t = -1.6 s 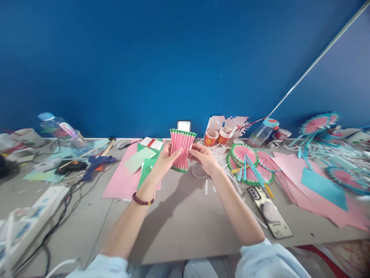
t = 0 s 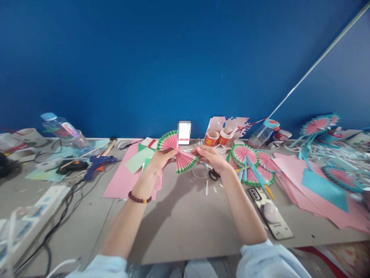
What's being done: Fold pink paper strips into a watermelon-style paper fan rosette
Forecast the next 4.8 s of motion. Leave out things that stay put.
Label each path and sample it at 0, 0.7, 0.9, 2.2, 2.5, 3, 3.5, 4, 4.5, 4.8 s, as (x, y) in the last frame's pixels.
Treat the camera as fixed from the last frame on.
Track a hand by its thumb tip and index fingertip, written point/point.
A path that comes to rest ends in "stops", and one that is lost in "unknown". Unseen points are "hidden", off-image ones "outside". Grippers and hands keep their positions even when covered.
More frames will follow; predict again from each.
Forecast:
pleated pink paper fan with green edges: (178, 152) (175, 151) (175, 151) (174, 148) (172, 148) (174, 148) (172, 148) (171, 147) (173, 148) (173, 148)
left hand: (180, 150)/(179, 149) (178, 151)/(177, 154) (179, 152)/(178, 154) (176, 146)/(174, 149) (175, 146)/(173, 149) (178, 146)/(175, 149) (175, 146)/(171, 151) (173, 145)/(171, 148) (175, 146)/(172, 148) (176, 145)/(173, 150)

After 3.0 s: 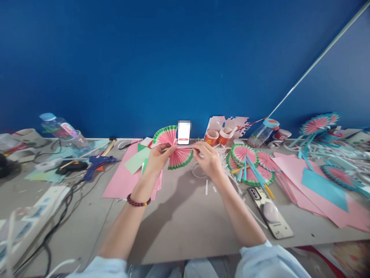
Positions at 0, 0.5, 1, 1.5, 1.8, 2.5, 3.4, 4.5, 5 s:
pleated pink paper fan with green edges: (174, 148) (172, 148) (170, 147) (172, 147) (173, 148) (174, 148) (174, 148) (186, 158) (189, 152)
left hand: (177, 146)/(174, 149) (174, 146)/(170, 151) (173, 145)/(171, 148) (175, 146)/(172, 148) (176, 145)/(173, 150) (177, 147)/(175, 149) (177, 146)/(175, 150) (184, 163)/(184, 155) (180, 156)/(185, 154)

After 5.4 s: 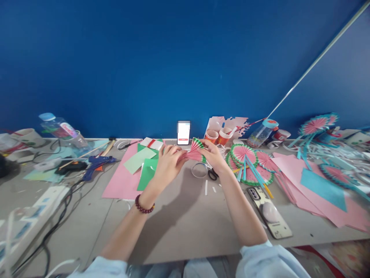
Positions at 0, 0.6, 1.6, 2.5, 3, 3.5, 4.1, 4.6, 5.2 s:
pleated pink paper fan with green edges: (191, 153) (190, 153) (194, 164) (192, 163) (194, 167) (184, 148) (183, 145) (184, 149) (185, 154)
left hand: (186, 157)/(188, 154) (181, 155)/(184, 157) (185, 160)/(191, 164) (183, 159)/(188, 163) (185, 162)/(187, 167) (176, 152)/(178, 155) (175, 152)/(176, 154) (175, 154)/(179, 154) (182, 157)/(183, 153)
right hand: (198, 149)/(195, 142) (196, 151)/(193, 142) (198, 151)/(196, 153) (199, 153)/(195, 150) (202, 153)/(197, 157) (202, 149)/(203, 147) (193, 152)/(195, 154) (189, 155)/(186, 148) (189, 155)/(184, 156)

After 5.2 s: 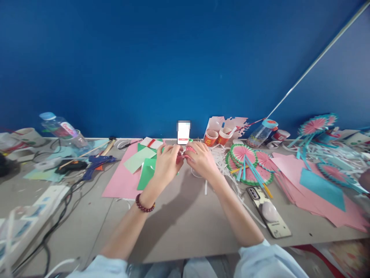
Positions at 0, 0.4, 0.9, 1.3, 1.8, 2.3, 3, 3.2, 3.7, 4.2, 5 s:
pleated pink paper fan with green edges: (184, 154) (179, 158) (176, 163) (180, 170) (180, 168) (190, 152) (192, 146) (192, 146) (191, 146) (183, 158) (176, 169)
left hand: (182, 157)/(183, 153) (175, 148)/(174, 149) (173, 153)/(175, 150) (173, 164)/(175, 164) (173, 157)/(177, 158) (183, 157)/(179, 157) (184, 152)/(180, 155) (183, 152)/(180, 151) (179, 152)/(180, 153) (172, 151)/(174, 147) (151, 142)/(154, 142)
right hand: (189, 155)/(184, 156) (191, 155)/(186, 157) (188, 158)/(183, 161) (186, 163)/(185, 166) (189, 162)/(186, 166) (198, 154)/(194, 155) (200, 152)/(197, 152) (200, 152)/(197, 152) (200, 150)/(196, 151) (192, 156)/(189, 157) (184, 164)/(180, 165)

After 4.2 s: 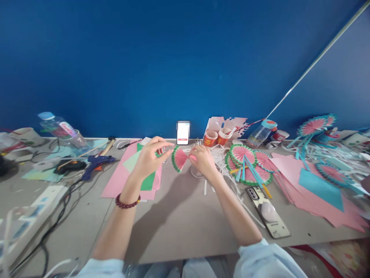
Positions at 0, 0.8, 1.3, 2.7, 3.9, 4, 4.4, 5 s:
pleated pink paper fan with green edges: (182, 158) (175, 169) (180, 161) stops
white card wound with red thread: (146, 141) (146, 141) (146, 141) (167, 164) (171, 168) (169, 170) (171, 176) (162, 168)
left hand: (171, 151)/(174, 147) (150, 142)/(153, 142) (155, 155)/(158, 149) (160, 158)/(172, 154) (170, 170)/(171, 164) (171, 172)/(170, 164) (172, 179)/(173, 164) (150, 165)/(162, 164)
right hand: (191, 156)/(188, 158) (184, 165)/(180, 165) (198, 151)/(191, 151) (178, 163)/(174, 158) (180, 178)/(180, 175) (181, 177)/(180, 176) (186, 175)/(183, 177) (179, 182)/(177, 185)

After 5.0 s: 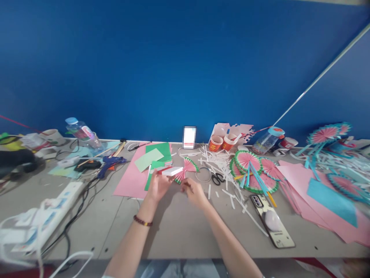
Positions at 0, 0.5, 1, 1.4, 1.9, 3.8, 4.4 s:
white card wound with red thread: (170, 172) (174, 176) (170, 172) (174, 183) (178, 182) (170, 172) (170, 169)
left hand: (158, 167)/(169, 167) (174, 172)/(173, 172) (159, 166)/(168, 166) (173, 180)/(176, 168) (180, 188)/(179, 175) (173, 174)/(170, 167) (173, 172)/(169, 169)
right hand: (184, 185)/(182, 187) (206, 171)/(203, 164) (186, 189)/(182, 188) (200, 172)/(197, 167) (208, 170)/(203, 167) (242, 190)/(241, 187) (224, 178)/(222, 175)

